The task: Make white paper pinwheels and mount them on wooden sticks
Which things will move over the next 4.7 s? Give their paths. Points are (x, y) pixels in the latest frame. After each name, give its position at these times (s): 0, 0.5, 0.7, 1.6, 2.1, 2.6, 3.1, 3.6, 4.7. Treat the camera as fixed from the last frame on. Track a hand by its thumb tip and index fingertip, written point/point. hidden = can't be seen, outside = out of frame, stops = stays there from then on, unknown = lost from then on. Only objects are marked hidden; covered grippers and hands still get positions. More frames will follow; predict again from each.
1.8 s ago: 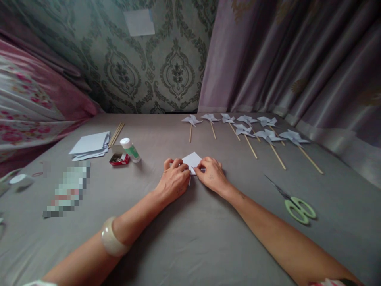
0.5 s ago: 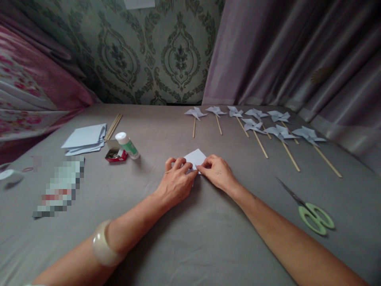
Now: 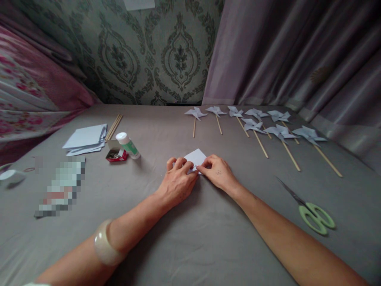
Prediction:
left hand: (197, 176)/(198, 175) (197, 177)/(199, 176) (197, 177)/(199, 176) (197, 177)/(198, 176) (197, 177)/(197, 176) (197, 177)/(197, 175) (196, 177)/(198, 175) (195, 177)/(197, 178) (188, 167)/(190, 168)

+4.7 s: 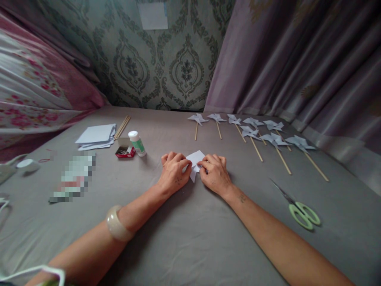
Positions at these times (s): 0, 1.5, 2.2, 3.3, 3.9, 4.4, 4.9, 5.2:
left hand: (190, 164)/(192, 166) (181, 157)/(182, 158) (181, 155)/(182, 154) (184, 172)/(187, 171) (191, 178)/(191, 180) (190, 178)/(192, 179) (190, 178)/(193, 178) (191, 178)/(193, 176)
right hand: (203, 167)/(196, 167) (210, 164)/(202, 158) (194, 175)/(194, 176) (193, 170)/(194, 175) (195, 167)/(196, 172) stops

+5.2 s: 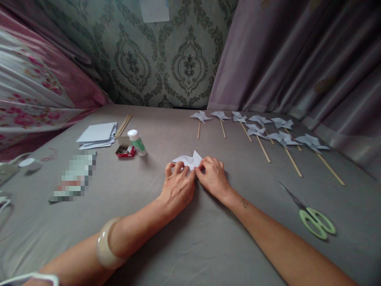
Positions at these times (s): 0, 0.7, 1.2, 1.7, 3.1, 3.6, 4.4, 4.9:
white paper pinwheel: (191, 163) (191, 163) (192, 163) (190, 163) (187, 168) (193, 162) (200, 163) (200, 164)
left hand: (192, 179)/(194, 177) (193, 178)/(194, 176) (193, 178)/(192, 179) (193, 179)/(194, 178) (178, 160)/(184, 163) (178, 160)/(184, 162) (197, 179)/(203, 177) (200, 182)/(205, 181)
right hand: (196, 168)/(198, 172) (196, 167)/(198, 172) (201, 164)/(199, 166) (198, 170)/(191, 167) (193, 165)/(192, 171) (204, 163)/(197, 162) (214, 158)/(205, 148) (210, 159)/(203, 150)

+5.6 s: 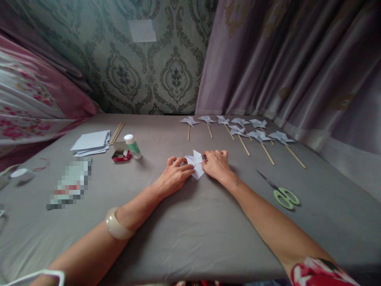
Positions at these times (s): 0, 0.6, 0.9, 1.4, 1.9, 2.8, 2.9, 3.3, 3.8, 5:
left hand: (191, 174)/(195, 172) (194, 178)/(198, 178) (193, 176)/(195, 178) (191, 174)/(195, 176) (193, 179)/(194, 181) (197, 176)/(195, 179) (197, 176)/(195, 179) (197, 177)/(197, 178) (197, 177)/(199, 177) (196, 178)/(200, 177)
right hand: (205, 160)/(203, 158) (209, 167)/(205, 164) (206, 176)/(201, 172) (199, 176)/(198, 177) (199, 175)/(198, 178) (202, 169)/(202, 172) stops

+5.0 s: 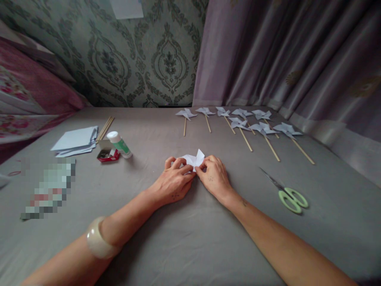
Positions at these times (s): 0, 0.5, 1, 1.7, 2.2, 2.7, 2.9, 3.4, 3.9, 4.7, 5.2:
left hand: (192, 180)/(197, 178) (193, 180)/(198, 177) (193, 180)/(197, 178) (181, 160)/(182, 163) (175, 156)/(178, 160) (172, 156)/(175, 159) (172, 156)/(175, 159) (173, 157)/(176, 160) (173, 158)/(176, 162) (176, 160)/(178, 162) (155, 147)/(158, 151)
right hand: (198, 167)/(198, 171) (206, 166)/(199, 164) (202, 169)/(194, 167) (195, 166)/(196, 172) (203, 164)/(194, 166) (209, 162)/(200, 161) (205, 166)/(195, 165) (198, 169)/(192, 169) (195, 170)/(193, 173) (208, 158)/(203, 156) (203, 177)/(202, 175)

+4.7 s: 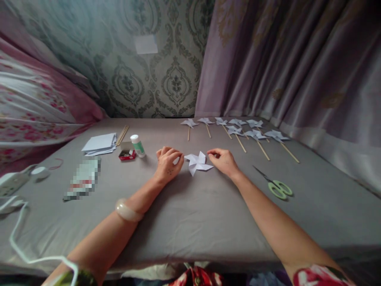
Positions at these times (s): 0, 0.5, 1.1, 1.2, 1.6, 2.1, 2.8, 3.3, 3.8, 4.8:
white paper pinwheel: (198, 163) (196, 163) (195, 171) stops
left hand: (184, 156)/(185, 158) (169, 144)/(170, 147) unknown
right hand: (209, 156)/(205, 155) (205, 171)/(205, 170) (206, 175)/(206, 178) (206, 175)/(206, 177) (207, 159)/(207, 163) (205, 161)/(206, 164) (204, 162)/(205, 164) (204, 162)/(205, 164) (204, 162)/(205, 165) (205, 154)/(205, 155)

